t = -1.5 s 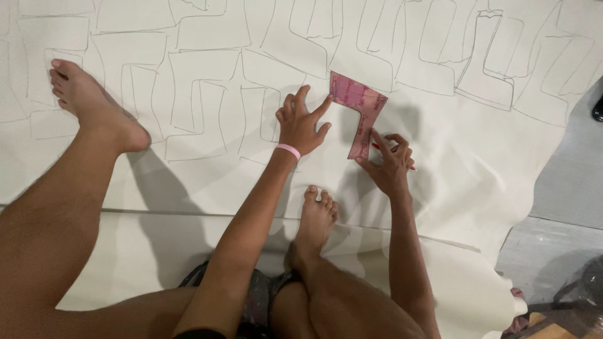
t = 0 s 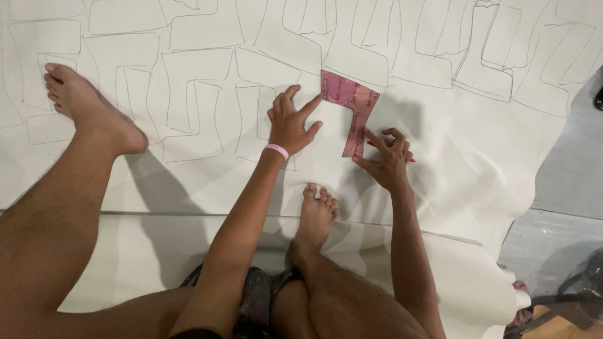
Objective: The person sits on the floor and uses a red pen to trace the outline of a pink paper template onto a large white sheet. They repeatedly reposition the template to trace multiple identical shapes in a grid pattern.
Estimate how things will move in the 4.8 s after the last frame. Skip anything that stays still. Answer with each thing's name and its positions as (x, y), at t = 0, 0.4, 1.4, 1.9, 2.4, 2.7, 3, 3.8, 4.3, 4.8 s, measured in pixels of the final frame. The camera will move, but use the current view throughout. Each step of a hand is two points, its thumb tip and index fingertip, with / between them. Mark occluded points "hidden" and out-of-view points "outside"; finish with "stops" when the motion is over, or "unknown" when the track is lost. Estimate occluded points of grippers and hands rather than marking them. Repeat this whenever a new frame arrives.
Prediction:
pink L-shaped paper template: (358, 105) (343, 106) (343, 106) (343, 105) (345, 105) (349, 107) (349, 107) (328, 102) (341, 102) (344, 106)
red pen: (388, 151) (383, 150) (382, 150) (381, 149) (383, 149) (381, 110) (345, 150) (312, 81) (319, 63) (385, 99)
left hand: (319, 126)/(319, 99) (307, 128)/(305, 101) (308, 128)/(305, 100) (308, 128)/(306, 100) (339, 140)/(330, 103) (349, 152)/(355, 135) (341, 154)/(353, 137) (352, 140)/(355, 112) (349, 133)/(348, 115) (340, 141)/(349, 112)
right hand: (354, 163)/(364, 133) (341, 163)/(350, 134) (341, 162)/(351, 134) (342, 163)/(352, 134) (354, 158)/(362, 129) (387, 122)/(384, 107) (356, 159)/(350, 158) (313, 88)/(312, 90) (322, 63)/(317, 65) (384, 100)/(379, 94)

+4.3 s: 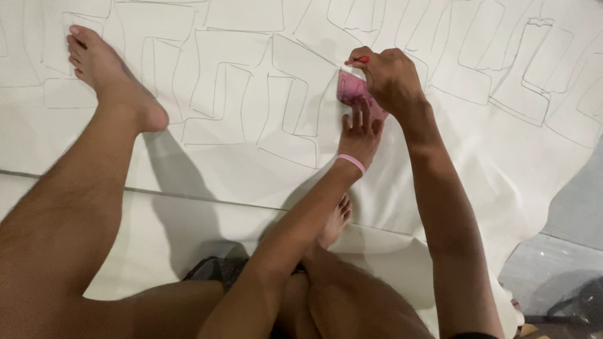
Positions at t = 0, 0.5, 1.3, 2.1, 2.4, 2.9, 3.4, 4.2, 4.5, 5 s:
pink L-shaped paper template: (367, 102) (370, 106) (368, 106) (322, 95) (320, 96) (302, 97) (335, 153) stops
red pen: (358, 60) (419, 105) (386, 179) (421, 199) (433, 225) (414, 191) (390, 191) (384, 189) stops
left hand: (371, 134)/(373, 116) (361, 141)/(375, 113) (356, 133)/(369, 121) (354, 116)/(359, 110) (329, 104)/(326, 81) (306, 99)/(292, 88) (320, 159)/(310, 131) (318, 172)/(324, 135) (318, 174)/(324, 135) (318, 166)/(325, 136)
right hand: (361, 60)/(356, 61) (418, 107)/(414, 100) (389, 184)/(382, 174) (430, 203)/(421, 193) (441, 231)/(435, 220) (420, 191)/(411, 185) (354, 192)/(371, 168) (355, 184)/(368, 167) stops

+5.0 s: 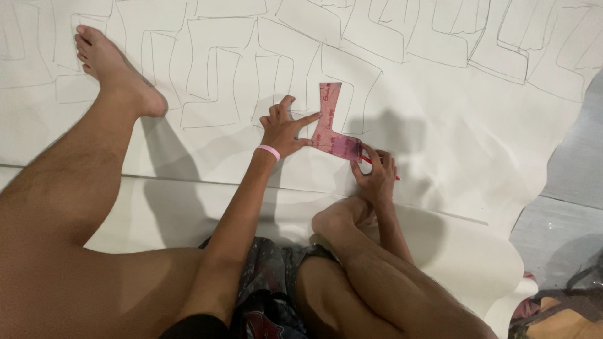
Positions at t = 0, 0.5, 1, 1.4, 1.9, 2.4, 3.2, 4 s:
red pen: (380, 167) (380, 168) (380, 167) (380, 168) (350, 129) (336, 113) (359, 94) (368, 185)
left hand: (314, 149)/(318, 118) (315, 150)/(319, 119) (315, 150)/(320, 119) (317, 148)/(320, 119) (323, 139)/(337, 116) (323, 144)/(342, 121) (327, 145)/(325, 147) (320, 149)/(327, 147)
right hand: (353, 163)/(364, 145) (355, 164)/(365, 146) (357, 164)/(366, 146) (357, 165)/(366, 148) (354, 129)/(345, 127) (340, 114)/(339, 113) (359, 95)/(355, 93) (364, 189)/(362, 178)

